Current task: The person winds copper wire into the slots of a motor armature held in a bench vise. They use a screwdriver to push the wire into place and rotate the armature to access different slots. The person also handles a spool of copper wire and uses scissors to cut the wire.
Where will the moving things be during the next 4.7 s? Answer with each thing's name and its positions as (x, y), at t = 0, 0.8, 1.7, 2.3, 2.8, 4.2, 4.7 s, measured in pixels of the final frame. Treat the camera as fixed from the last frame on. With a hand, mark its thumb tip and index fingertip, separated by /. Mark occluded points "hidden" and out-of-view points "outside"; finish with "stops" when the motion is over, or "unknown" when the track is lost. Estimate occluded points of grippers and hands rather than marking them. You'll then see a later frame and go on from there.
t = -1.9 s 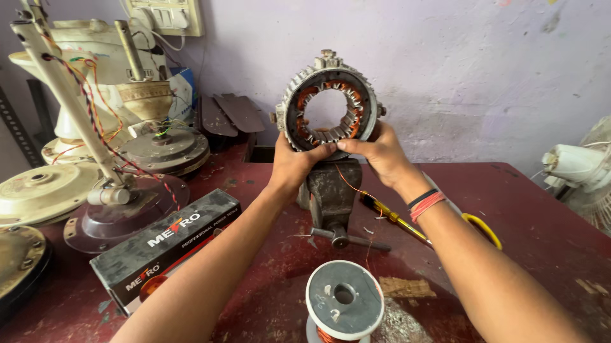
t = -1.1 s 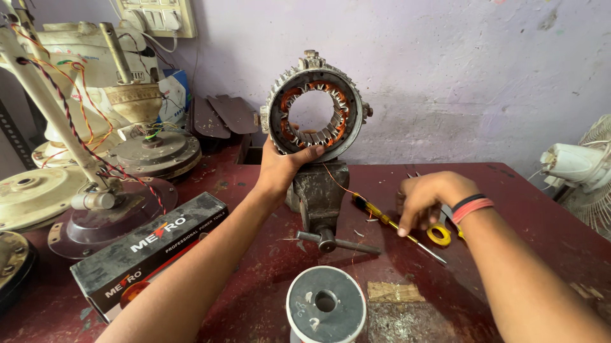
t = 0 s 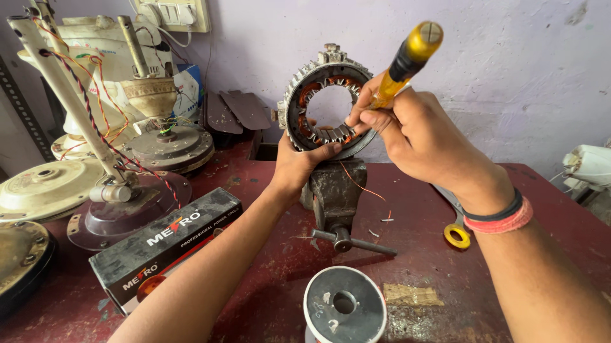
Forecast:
yellow-handled screwdriver: (393, 84) (357, 74) (337, 81) (375, 66) (358, 67) (353, 72) (405, 97)
right hand: (365, 114)/(361, 108) (342, 106)/(339, 92) (333, 114)/(322, 90) (354, 98)/(347, 90) (346, 103)/(343, 97) (342, 108)/(339, 101) (371, 110)/(363, 115)

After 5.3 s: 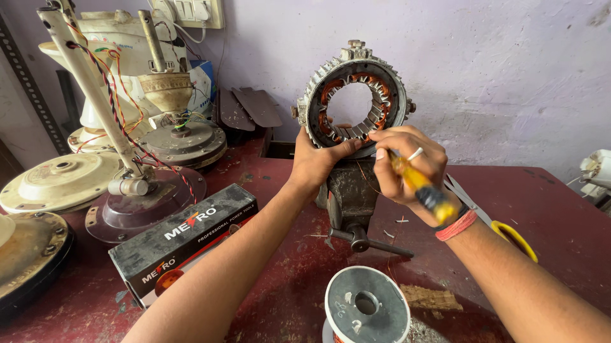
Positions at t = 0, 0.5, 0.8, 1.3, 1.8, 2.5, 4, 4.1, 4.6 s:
yellow-handled screwdriver: (411, 175) (411, 168) (423, 183) (481, 133) (419, 159) (378, 172) (433, 90) (424, 95) (420, 138)
right hand: (382, 147)/(382, 144) (385, 139)/(385, 141) (393, 148)/(392, 153) (413, 121)/(413, 117) (378, 146)/(383, 142) (354, 155)/(366, 159) (381, 119)/(382, 117) (379, 121)/(380, 119) (379, 139)/(382, 136)

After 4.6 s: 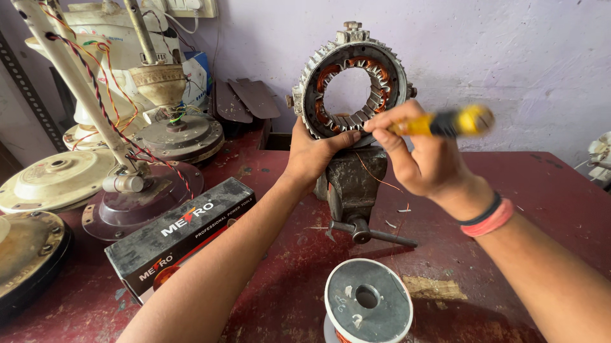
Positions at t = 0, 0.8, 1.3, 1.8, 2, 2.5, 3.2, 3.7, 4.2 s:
yellow-handled screwdriver: (417, 126) (444, 104) (450, 124) (447, 148) (429, 158) (415, 160) (416, 154) (472, 99) (436, 69)
right hand: (375, 128)/(378, 125) (389, 116)/(393, 110) (394, 122)/(402, 118) (395, 131)/(403, 127) (389, 130)/(393, 130) (383, 130)/(383, 131) (381, 132)/(386, 127) (398, 113)/(395, 98) (379, 104)/(381, 103)

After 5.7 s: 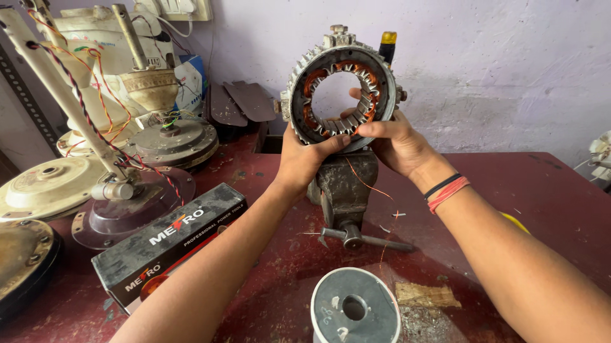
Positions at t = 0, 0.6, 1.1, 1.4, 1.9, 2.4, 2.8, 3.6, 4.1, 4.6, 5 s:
yellow-handled screwdriver: (386, 57) (392, 53) (384, 45) (391, 44) (408, 50) (401, 51) (405, 87) hidden (341, 191) (323, 214) (560, 200)
left hand: (347, 139)/(329, 112) (346, 139)/(321, 115) (346, 140)/(316, 110) (345, 141)/(326, 117) (350, 140)/(329, 116) (349, 140)/(331, 117) (347, 139)/(327, 114) (344, 142)/(331, 120) (339, 140)/(323, 118) stops
right hand: (364, 128)/(351, 94) (358, 135)/(352, 111) (356, 136)/(354, 117) (354, 135)/(353, 117) (355, 135)/(352, 117) (354, 138)/(350, 116) (390, 96)/(388, 112) (360, 127)/(363, 130) (340, 154)/(346, 154) (335, 161)/(343, 159) (478, 158)/(485, 168)

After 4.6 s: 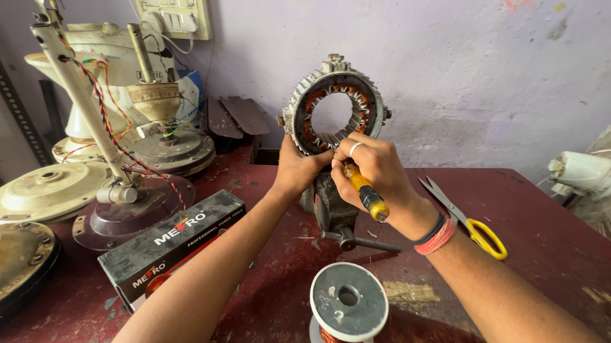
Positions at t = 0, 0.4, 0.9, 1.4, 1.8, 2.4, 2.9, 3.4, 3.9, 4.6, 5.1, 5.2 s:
yellow-handled screwdriver: (358, 180) (508, 183) (444, 236) (423, 233) stops
spool of copper wire: (347, 312) (347, 312) (347, 312) (347, 312) (340, 322) (324, 261) (318, 133) (275, 229) (286, 251) (295, 252) stops
loose strand of copper wire: (379, 197) (379, 197) (379, 197) (379, 197) (384, 196) (364, 239) (377, 239) (406, 265) (379, 299) (401, 259) (392, 184) (412, 203)
left hand: (336, 151)/(324, 131) (343, 152)/(324, 132) (293, 86)/(255, 90) (320, 323)/(369, 224) outside/(353, 289) (350, 247)/(344, 198) (300, 99)/(311, 92) (275, 245)/(300, 198) (278, 267)/(310, 213) (337, 146)/(342, 132) (329, 155)/(331, 155) (328, 158)/(326, 158)
right hand: (337, 165)/(343, 163) (456, 166)/(462, 175) (407, 220)/(420, 216) (405, 194)/(415, 199) (395, 240)/(388, 237) (374, 276)/(370, 266) (395, 238)/(391, 240) (434, 265)/(436, 260) (397, 317)/(412, 311) (401, 197)/(419, 174) (404, 193)/(404, 190) (412, 179)/(411, 179)

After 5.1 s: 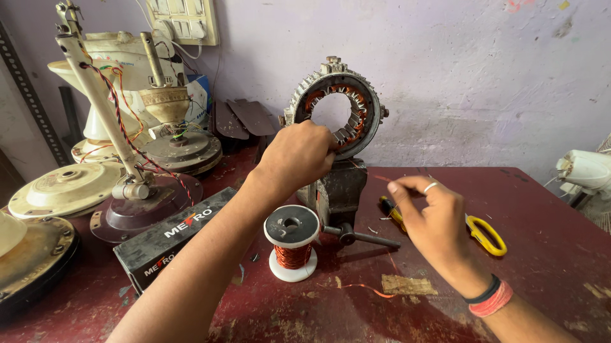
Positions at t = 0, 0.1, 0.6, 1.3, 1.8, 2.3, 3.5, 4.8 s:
loose strand of copper wire: (384, 179) (402, 197) (369, 189) (338, 131) (351, 152) (342, 136) (340, 140) (337, 129)
left hand: (324, 152)/(326, 152) (323, 155)/(322, 155) (322, 163)/(324, 157) (335, 127)/(331, 146) (362, 125)/(349, 149) (367, 159)/(359, 165) (337, 139)/(328, 160) (329, 144)/(331, 134)
right hand: (394, 186)/(395, 185) (401, 173)/(401, 174) (367, 107)/(373, 109) (354, 126)/(343, 116) (363, 135)/(344, 132) (349, 136)/(347, 130) (352, 136)/(353, 132) (355, 146)/(357, 134)

